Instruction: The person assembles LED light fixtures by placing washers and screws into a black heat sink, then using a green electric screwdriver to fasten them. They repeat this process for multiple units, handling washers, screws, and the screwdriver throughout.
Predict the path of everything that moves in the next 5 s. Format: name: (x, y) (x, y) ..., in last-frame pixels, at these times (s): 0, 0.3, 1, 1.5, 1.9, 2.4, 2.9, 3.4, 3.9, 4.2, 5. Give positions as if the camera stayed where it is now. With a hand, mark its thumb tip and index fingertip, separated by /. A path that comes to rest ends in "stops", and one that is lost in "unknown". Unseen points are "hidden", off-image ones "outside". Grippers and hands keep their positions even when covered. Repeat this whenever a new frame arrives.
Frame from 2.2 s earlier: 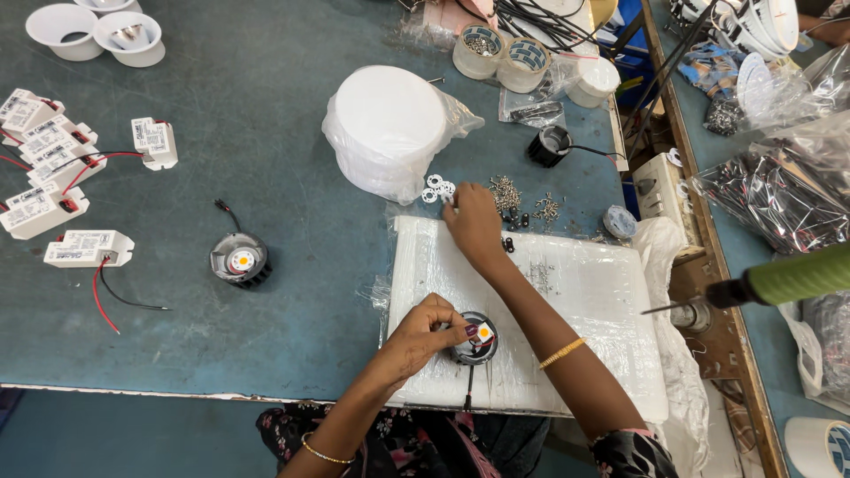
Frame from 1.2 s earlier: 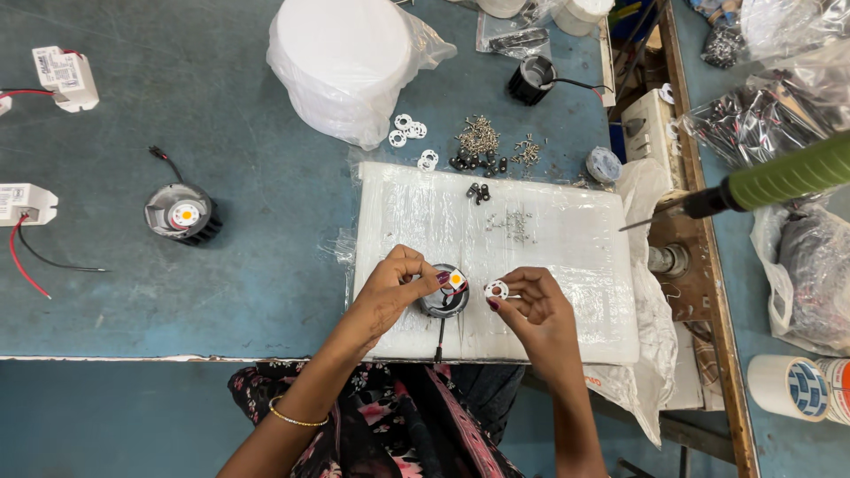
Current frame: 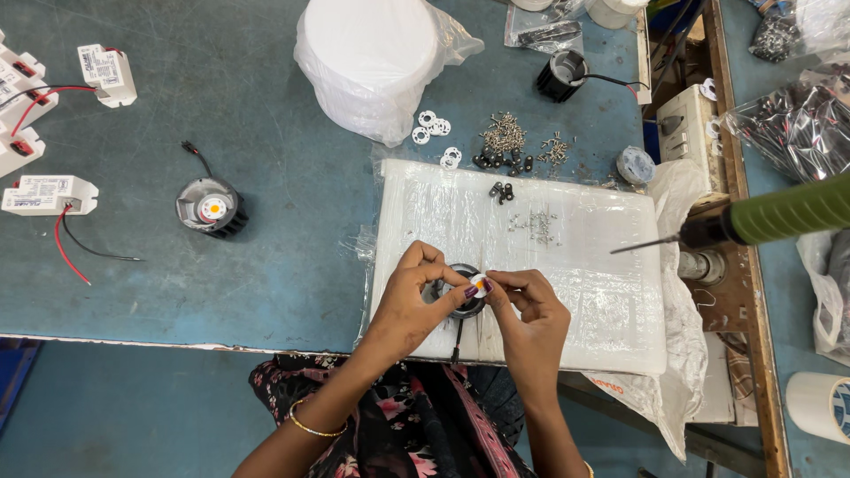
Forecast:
left hand: (471, 294)/(466, 285) (466, 292)/(459, 287) (456, 291)/(454, 285) (452, 287)/(448, 284) (454, 289)/(450, 286) (452, 289)/(461, 256) (462, 296)/(466, 267) (467, 290)/(471, 280) (461, 295)/(464, 282) stops
right hand: (489, 287)/(490, 275) (487, 288)/(481, 279) (478, 291)/(477, 287) (475, 299)/(475, 289) (478, 296)/(477, 289) (478, 305)/(476, 296) (481, 297)/(476, 283) (492, 295)/(488, 281) outside (692, 194)/(706, 180) (699, 168)/(698, 163)

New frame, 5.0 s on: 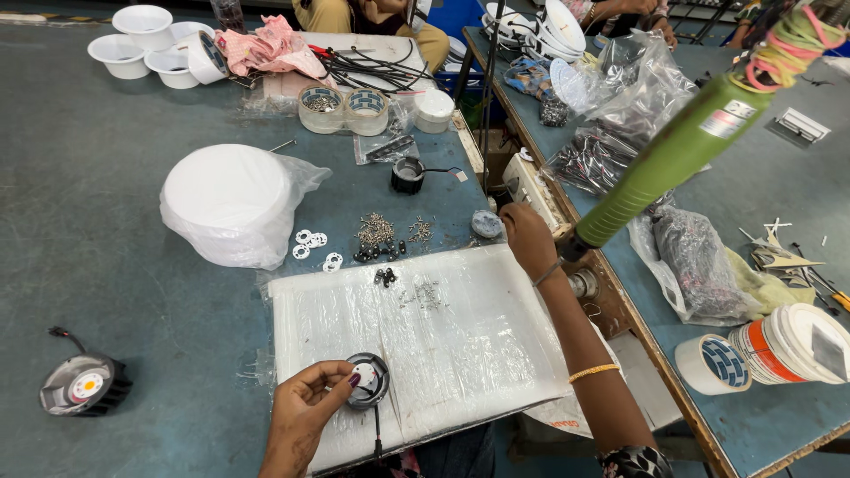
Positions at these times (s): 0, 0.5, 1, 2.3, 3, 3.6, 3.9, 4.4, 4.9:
thin paste applicator strip: hidden hidden hidden (495, 228) (474, 280) (444, 351) (374, 379) (361, 373) (359, 377)
left hand: (353, 381)/(355, 371) (355, 381)/(359, 373) (356, 382)/(359, 376) (354, 382)/(357, 377) (349, 386)/(353, 378) (344, 379)/(340, 346) (341, 376)/(338, 346) stops
right hand: (504, 216)/(503, 213) (508, 223)/(499, 221) (505, 230)/(498, 221) (510, 225)/(503, 221) (530, 232)/(526, 235) (472, 367)/(467, 358) (390, 396)/(386, 383) (377, 401)/(375, 389) (380, 409)/(370, 390)

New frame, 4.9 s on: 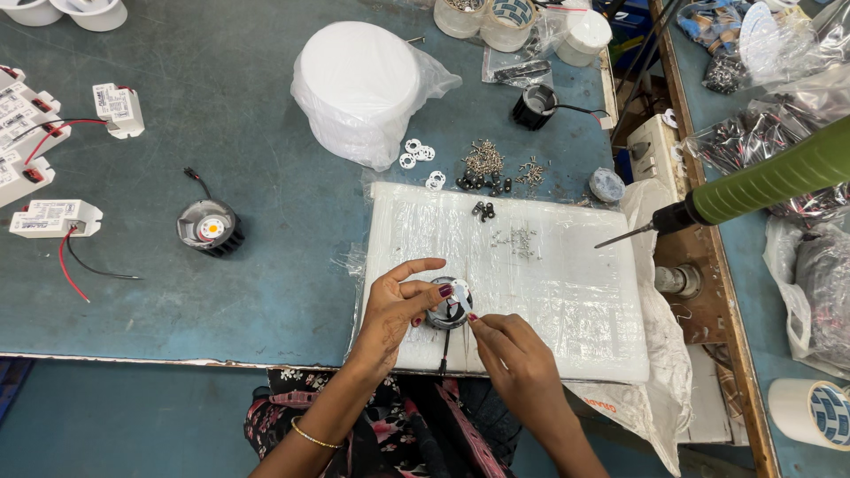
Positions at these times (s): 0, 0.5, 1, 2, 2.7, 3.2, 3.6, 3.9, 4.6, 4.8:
thin paste applicator strip: (465, 303) (467, 298) (615, 192) hidden hidden hidden hidden hidden hidden hidden
left hand: (446, 293)/(443, 265) (444, 288)/(444, 267) (443, 287)/(443, 269) (435, 284)/(432, 277) (431, 286)/(428, 279) (426, 286)/(425, 277) (435, 295)/(431, 277) (433, 300)/(432, 281) (430, 302)/(423, 269) (429, 300)/(421, 270)
right hand: (477, 339)/(474, 319) (495, 332)/(488, 313) (626, 215)/(630, 205) (458, 300)/(462, 283) (455, 304)/(461, 291) (460, 299)/(459, 287) (469, 297)/(467, 291) (466, 297)/(471, 296) (462, 302)/(468, 301) (462, 302)/(468, 302)

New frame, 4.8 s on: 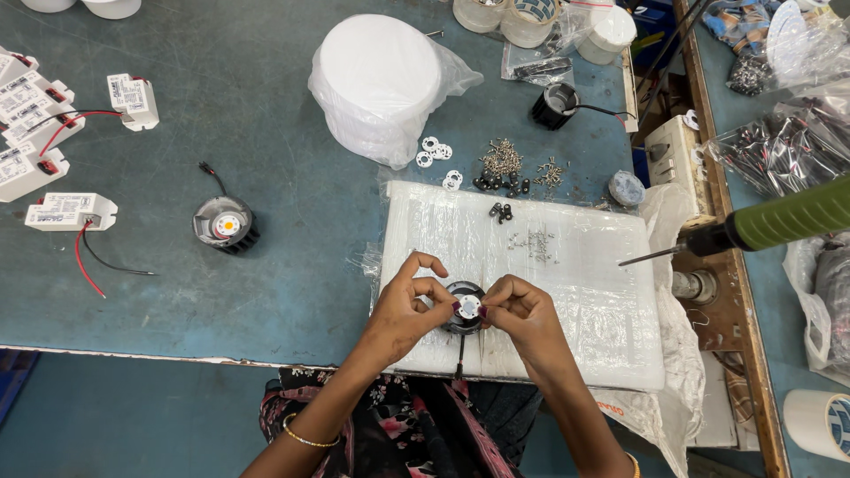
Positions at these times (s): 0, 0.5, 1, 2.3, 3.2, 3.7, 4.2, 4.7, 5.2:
black heat sink housing: (464, 309) (464, 309) (464, 309) (467, 318) (466, 326) (464, 327) (466, 326) (478, 342) (487, 377)
white ring washer: (469, 307) (477, 306) (473, 308) (474, 315) hidden hidden (462, 320) (486, 342) (493, 374)
yellow LED chip: (469, 307) (477, 306) (473, 308) (474, 314) hidden hidden hidden (485, 340) (490, 371)
left hand: (452, 308)/(443, 277) (464, 321)/(463, 306) (457, 320)/(457, 308) (470, 350)/(457, 275) (461, 363)/(457, 328) (449, 360)/(462, 326) (464, 360)/(473, 320) (484, 394)/(468, 329) (478, 417)/(490, 381)
right hand: (484, 310)/(491, 310) (494, 304)/(499, 304) (492, 306)/(492, 306) (489, 317)/(485, 314) (473, 321)/(478, 322) (471, 318)/(477, 322) (496, 338)/(494, 338) (498, 381)/(487, 384) (488, 419)/(505, 346)

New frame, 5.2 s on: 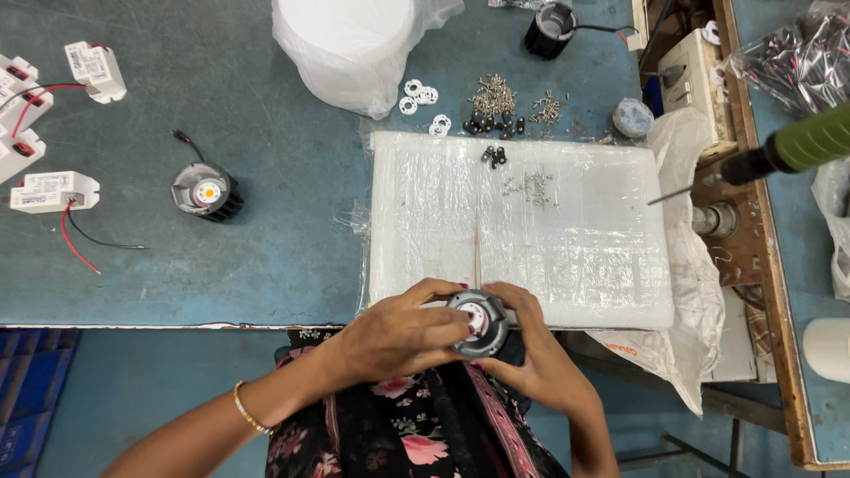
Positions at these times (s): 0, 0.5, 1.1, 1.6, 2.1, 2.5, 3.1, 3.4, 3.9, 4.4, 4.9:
black heat sink housing: (478, 324) (469, 307) (471, 308) (473, 308) (475, 308) (477, 310) (477, 310) (476, 312) (472, 309) stops
white ring washer: (474, 319) (466, 303) (464, 306) (467, 302) (470, 303) (472, 305) (473, 304) (470, 306) (466, 305) stops
yellow LED chip: (471, 316) (464, 301) (464, 304) (464, 301) hidden hidden hidden (466, 303) (462, 301) stops
left hand: (462, 362)/(468, 326) (452, 341)/(458, 318) (449, 330)/(477, 329) (462, 311)/(464, 297) (453, 303)/(460, 296) (457, 301)/(468, 285) (462, 294)/(481, 276) (463, 310)/(482, 287) (461, 309)/(471, 293) stops
right hand: (477, 364)/(492, 291) (465, 334)/(469, 280) (469, 331)/(467, 277) (464, 332)/(468, 278) (467, 334)/(474, 275) (469, 334)/(479, 274) (469, 332)/(479, 274) (468, 332)/(478, 278) (466, 327)/(469, 280) (512, 235)/(500, 214) (498, 95)/(505, 93)

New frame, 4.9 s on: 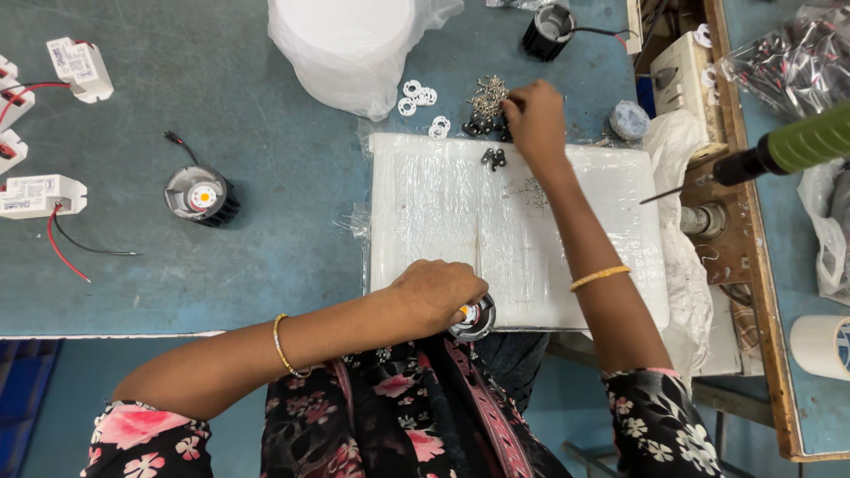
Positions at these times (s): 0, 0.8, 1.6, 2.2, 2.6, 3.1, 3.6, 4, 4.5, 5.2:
small screw: hidden hidden (640, 199) (650, 217) (636, 220) (466, 314) hidden hidden hidden hidden
green electric screwdriver: (797, 146) (797, 146) (797, 146) (797, 146) (837, 155) (574, 293) (585, 298) (573, 287) (547, 290) (464, 311)
right hand: (501, 99)/(507, 97) (595, 189)/(593, 177) (632, 202)/(630, 199) (735, 195)/(725, 173) outside (768, 284)/(688, 272) (810, 362)/(644, 276) (772, 357)/(618, 277) (750, 369)/(609, 277) (665, 380)/(568, 286)

